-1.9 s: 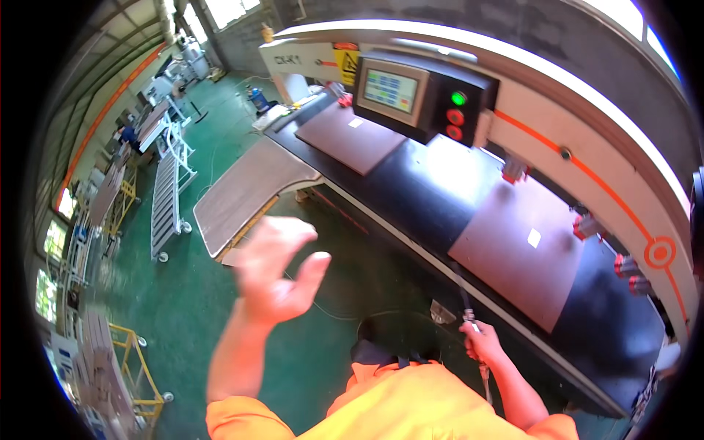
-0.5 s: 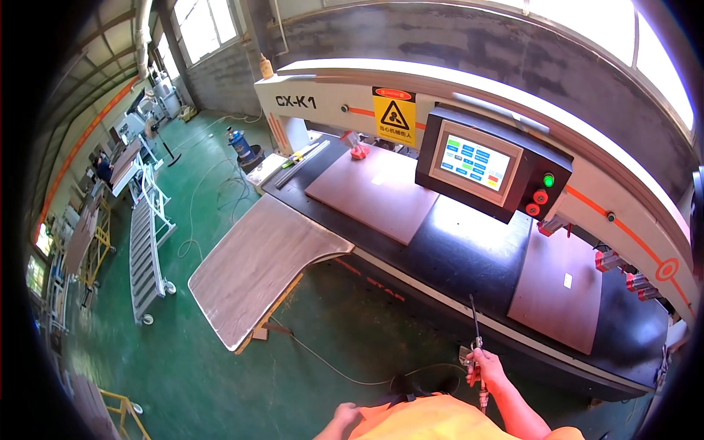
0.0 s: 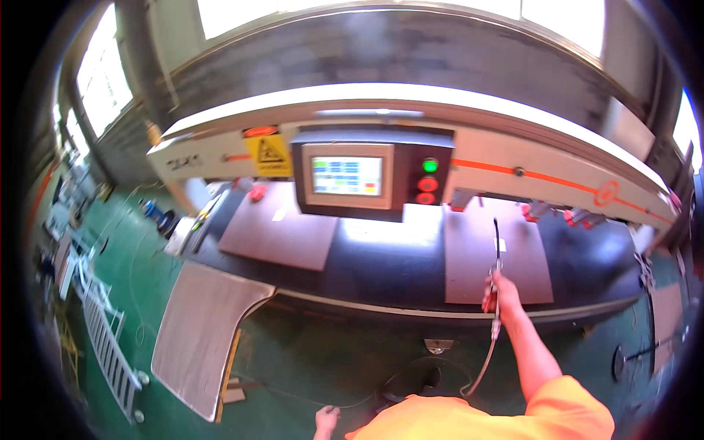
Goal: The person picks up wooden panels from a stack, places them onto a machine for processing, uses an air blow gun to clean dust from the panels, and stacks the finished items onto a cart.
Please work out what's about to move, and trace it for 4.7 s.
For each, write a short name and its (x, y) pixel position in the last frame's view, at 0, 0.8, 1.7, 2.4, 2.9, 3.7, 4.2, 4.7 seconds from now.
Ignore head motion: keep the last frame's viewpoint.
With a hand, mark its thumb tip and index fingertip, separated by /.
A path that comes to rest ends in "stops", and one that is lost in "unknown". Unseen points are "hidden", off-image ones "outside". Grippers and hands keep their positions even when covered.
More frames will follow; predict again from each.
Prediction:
air blow gun with long nozzle: (496, 273) (528, 265) (403, 312) (391, 316) (383, 326) (354, 310) (345, 309) (345, 296)
brown wooden panel with white label: (279, 225) (279, 225) (290, 236) (280, 297) (271, 342) (286, 252) (287, 227) (288, 229)
left hand: (339, 409)/(336, 407) (360, 368)/(356, 372) (317, 294)/(304, 300) (248, 374)/(250, 370) (263, 397)/(266, 401) (271, 309)/(280, 284) (278, 270)/(286, 249) (280, 268)/(290, 248)
right hand: (499, 272)/(490, 282) (533, 254)/(524, 267) (404, 312)/(407, 320) (394, 318)/(393, 324) (383, 326)/(385, 335) (350, 311)/(349, 320) (338, 311)/(337, 318) (340, 297)/(339, 304)

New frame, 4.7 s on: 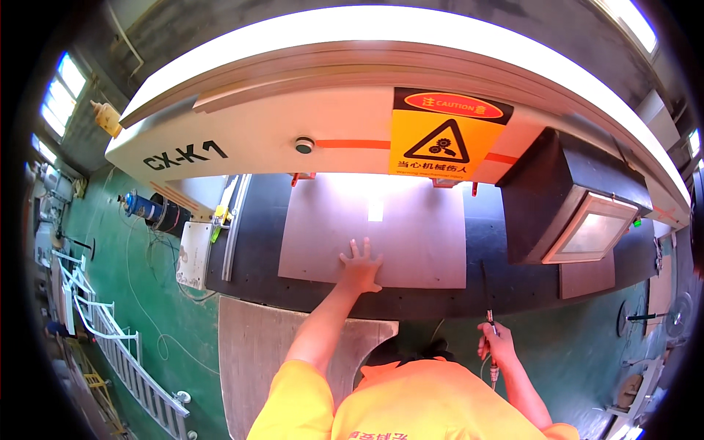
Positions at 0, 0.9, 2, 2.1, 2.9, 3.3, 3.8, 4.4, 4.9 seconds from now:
air blow gun with long nozzle: (491, 321) (509, 346) (577, 363) (581, 362) (579, 365) (572, 370) (582, 373) (592, 352) (604, 340)
brown wooden panel with white label: (374, 228) (529, 272) stops
brown wooden panel with white label: (586, 275) (586, 275) (586, 275) (586, 275) (586, 275) (586, 275) (586, 275) (603, 253) (601, 250)
left hand: (377, 287)/(382, 256) (422, 324)/(424, 300) (464, 387)/(450, 376) (459, 390)/(445, 378) (461, 394)/(453, 392) (433, 377)/(434, 369) (473, 340)/(470, 337) (557, 300)/(552, 286) (564, 298)/(560, 285)
right hand: (488, 325)/(482, 330) (506, 352)/(500, 357) (573, 367)/(566, 372) (579, 366)/(571, 370) (576, 366)/(569, 369) (571, 371)/(562, 376) (581, 372)/(572, 374) (592, 358)/(590, 364) (604, 343)/(603, 350)

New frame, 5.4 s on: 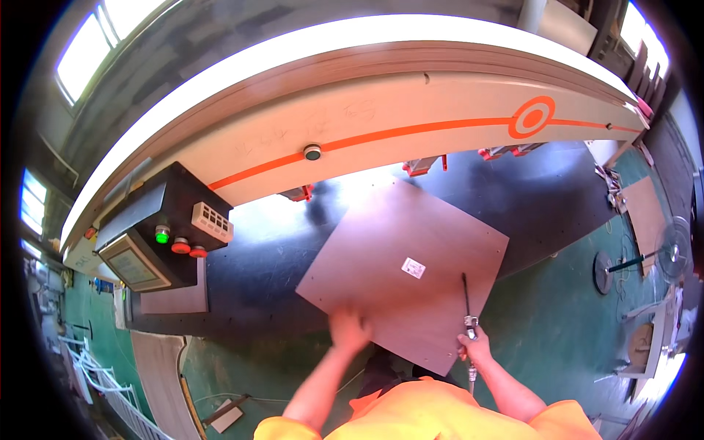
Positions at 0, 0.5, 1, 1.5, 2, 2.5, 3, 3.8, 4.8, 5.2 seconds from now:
air blow gun with long nozzle: (471, 323) (476, 277) (453, 265) (472, 277) (429, 312) (386, 340) (382, 330) (371, 256) (433, 314) (359, 389)
brown wooden panel with white label: (405, 272) (389, 246) (371, 233) (368, 236) (360, 233) stops
left hand: (368, 325)/(358, 310) (351, 318)/(326, 295) (371, 302)/(363, 275) (372, 301)/(369, 270) (228, 310)/(230, 309) (110, 258)/(100, 251) (138, 273)/(135, 272) (358, 305)/(354, 278) (358, 300)/(356, 273) (321, 380)/(317, 368)
right hand: (462, 340)/(470, 325) (475, 288)/(475, 275) (457, 275)/(463, 260) (471, 282)/(471, 290) (427, 315)/(425, 312) (380, 347)/(379, 351) (382, 346)/(381, 348) (366, 266)/(363, 278) (432, 323)/(426, 331) (360, 390)/(371, 394)

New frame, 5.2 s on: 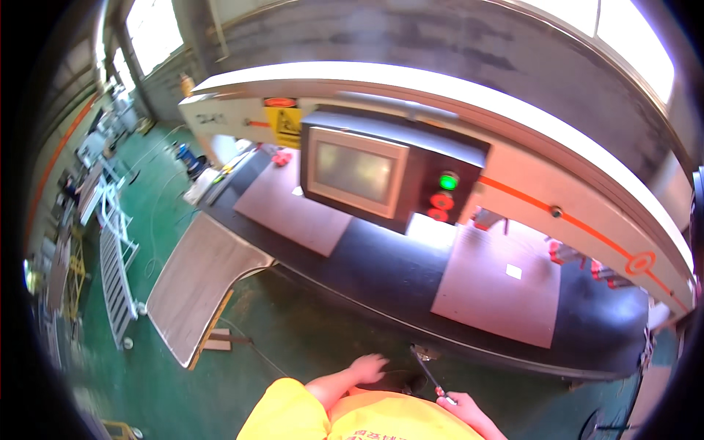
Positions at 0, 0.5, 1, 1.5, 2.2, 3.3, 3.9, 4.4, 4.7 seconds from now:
air blow gun with long nozzle: (442, 394) (372, 361) (402, 358) (370, 368) hidden hidden hidden (363, 380) (372, 379)
left hand: (382, 374)/(384, 363) (302, 372)/(295, 369) (316, 410)/(307, 406) (308, 397)/(303, 391) (285, 429)/(289, 429) (287, 433)/(294, 433) (276, 421)/(285, 413) (309, 404)/(312, 395) (294, 394)/(295, 388)
right hand: (445, 394)/(447, 403) (376, 368)/(378, 376) (403, 363)/(400, 373) (370, 370)/(370, 379) (349, 369)/(351, 375) (364, 373)/(365, 378) (372, 378)/(372, 381) (378, 379)/(376, 383) (375, 371)/(369, 378)

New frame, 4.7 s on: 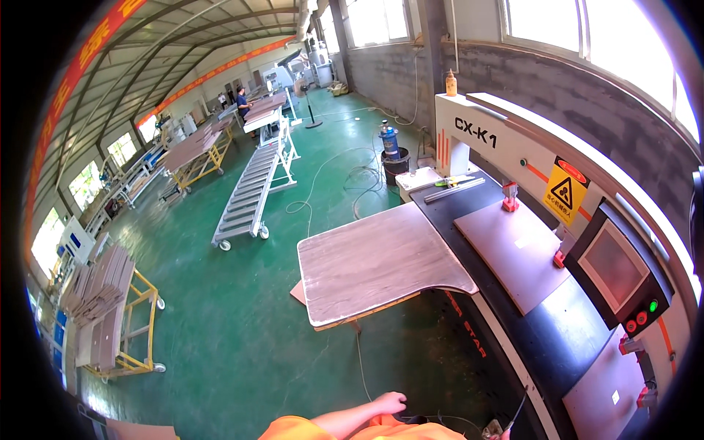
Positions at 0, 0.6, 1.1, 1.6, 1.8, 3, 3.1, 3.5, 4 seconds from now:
air blow gun with long nozzle: (507, 430) (485, 415) (519, 410) (506, 411) (500, 402) (487, 387) (479, 402) (615, 409) (642, 398)
left hand: (405, 407)/(406, 402) (378, 409)/(376, 406) (368, 409)/(366, 408) (372, 410)/(370, 404) (365, 405)/(363, 400) (367, 421)/(365, 418) (371, 423)/(371, 422) (389, 413)/(389, 411) (429, 398)/(428, 394)
right hand: (518, 424)/(504, 428) (488, 419)/(479, 428) (519, 413)/(506, 421) (505, 413)/(492, 420) (500, 405)/(488, 413) (484, 395)/(479, 405) (490, 404)/(485, 413) (615, 412)/(601, 416) (644, 400)/(631, 404)

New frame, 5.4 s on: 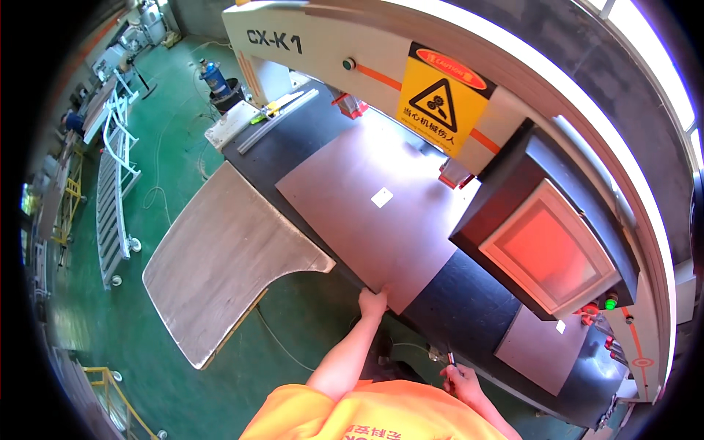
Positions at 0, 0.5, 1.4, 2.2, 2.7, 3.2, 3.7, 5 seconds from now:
air blow gun with long nozzle: (451, 362) (464, 341) (234, 410) hidden outside hidden hidden hidden
brown wooden panel with white label: (376, 207) (370, 266) (188, 415) hidden hidden hidden hidden hidden
left hand: (392, 284)/(379, 286) (351, 345)/(352, 343) outside unknown
right hand: (451, 370)/(445, 378) (459, 351)/(461, 356) (237, 425)/(226, 396) unknown

